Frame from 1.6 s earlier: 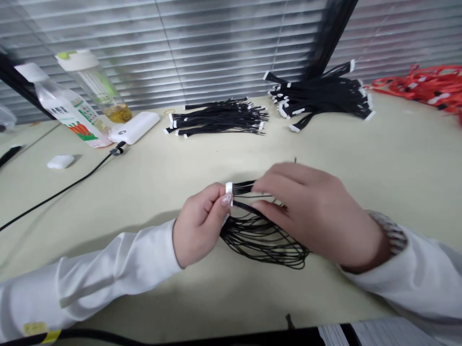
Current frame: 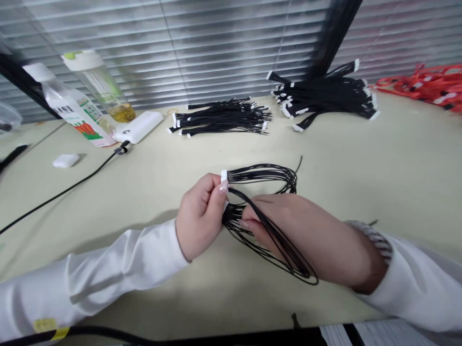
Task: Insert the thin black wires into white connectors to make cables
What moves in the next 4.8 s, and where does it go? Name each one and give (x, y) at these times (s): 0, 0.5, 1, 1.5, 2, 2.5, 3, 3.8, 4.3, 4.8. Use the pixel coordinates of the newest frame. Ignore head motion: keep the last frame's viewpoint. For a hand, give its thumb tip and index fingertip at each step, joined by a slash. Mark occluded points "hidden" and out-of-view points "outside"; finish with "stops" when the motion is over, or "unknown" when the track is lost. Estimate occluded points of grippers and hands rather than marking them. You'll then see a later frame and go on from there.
black wire harness with white connectors: (263, 211) (259, 213) (266, 206) (260, 212) (258, 216) (258, 216) (260, 219) (258, 203) (256, 198) (260, 199)
left hand: (226, 182)/(227, 197) (227, 181)/(227, 198) (227, 186)/(227, 203) (229, 190)/(230, 208) (234, 199)/(234, 212) (234, 200)/(233, 214) (236, 199)/(233, 213) (218, 172)/(221, 191) stops
right hand: (246, 218)/(253, 230) (272, 207)/(273, 217) (299, 164)/(287, 148) (265, 196)/(272, 204) (259, 196)/(266, 209) (260, 196)/(268, 210) (256, 193)/(262, 206) (263, 208)/(278, 219) (254, 210)/(264, 215) (277, 194)/(279, 199)

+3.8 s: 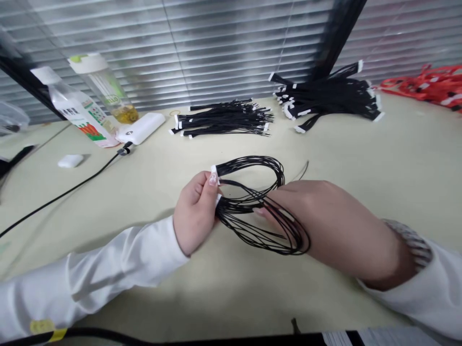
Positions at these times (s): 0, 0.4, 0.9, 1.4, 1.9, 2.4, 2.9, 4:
black wire harness with white connectors: (258, 205) (256, 200) (260, 201) (266, 204) (262, 214) (261, 217) (259, 219) (258, 221)
left hand: (218, 174)/(221, 193) (216, 172)/(219, 194) (216, 172)/(220, 193) (222, 183)/(223, 203) (227, 192)/(229, 211) (228, 194)/(230, 213) (231, 195)/(231, 214) (234, 193)/(234, 216)
right hand: (264, 210)/(278, 222) (254, 213)/(264, 218) (277, 196)/(279, 201) unknown

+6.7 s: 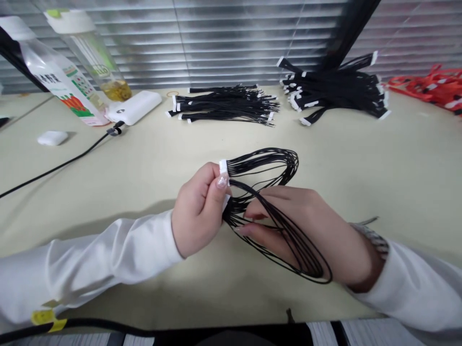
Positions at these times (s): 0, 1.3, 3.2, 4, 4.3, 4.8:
black wire harness with white connectors: (267, 204) (265, 182) (266, 202) (263, 214) stops
left hand: (225, 175)/(226, 194) (210, 157)/(217, 179) (229, 177)/(228, 200) (237, 193)/(234, 210) stops
right hand: (248, 226)/(256, 225) (260, 210)/(254, 204) unknown

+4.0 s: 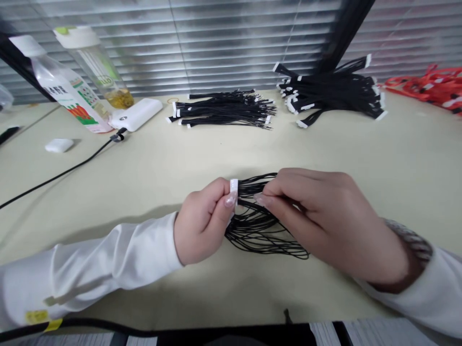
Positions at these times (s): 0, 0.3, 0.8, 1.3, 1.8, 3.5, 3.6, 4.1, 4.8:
black wire harness with white connectors: (258, 215) (260, 217) (260, 215) (260, 218) (264, 206) (255, 188) (256, 192) (262, 219) (264, 224)
left hand: (233, 195)/(231, 212) (234, 198)/(231, 213) (234, 198)/(229, 214) (238, 203)/(233, 218) (228, 176)/(227, 197) (217, 162)/(222, 183) (222, 167)/(225, 187) (236, 188)/(232, 210) (238, 191)/(233, 212)
right hand: (264, 196)/(270, 211) (268, 196)/(272, 210) (270, 196)/(275, 210) (266, 199)/(270, 212) (279, 191)/(283, 182) (341, 146)/(318, 115) (314, 166)/(306, 172) (268, 199)/(263, 208) (264, 200)/(259, 206)

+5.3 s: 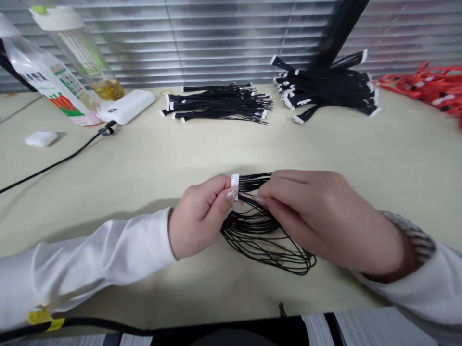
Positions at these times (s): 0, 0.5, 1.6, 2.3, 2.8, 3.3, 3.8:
black wire harness with white connectors: (261, 221) (261, 221) (258, 198) (260, 198) (259, 199) (257, 182) (259, 201)
left hand: (236, 188)/(230, 209) (236, 191)/(231, 210) (220, 165)/(220, 185) (219, 166)/(219, 187) (217, 166)/(217, 187) (212, 159)/(217, 179) (220, 171)/(223, 194)
right hand: (266, 199)/(268, 211) (266, 201)/(268, 213) (260, 221)/(282, 230) (257, 221)/(274, 230) (250, 221)/(255, 223) (298, 198)/(300, 203) unknown

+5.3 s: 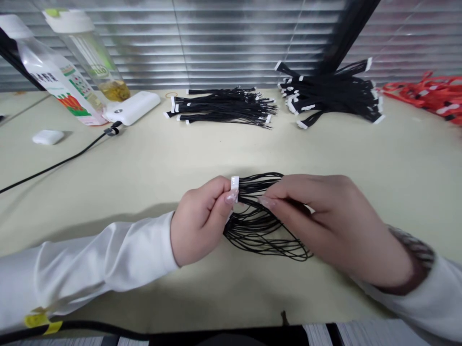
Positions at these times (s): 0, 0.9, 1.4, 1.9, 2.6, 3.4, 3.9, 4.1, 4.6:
black wire harness with white connectors: (260, 216) (278, 224) (340, 121) hidden hidden hidden hidden hidden hidden
black wire harness with white connectors and loose ends: hidden hidden hidden (221, 105) (225, 52) (264, 133) (251, 177) (266, 183) (279, 183)
left hand: (234, 191)/(229, 210) (188, 136)/(185, 142) (215, 128)/(223, 124) (183, 113)/(178, 105) (180, 33)/(177, 30) (195, 144)/(206, 134) (210, 177)/(214, 163) (238, 188)/(240, 165) (235, 203)/(240, 181)

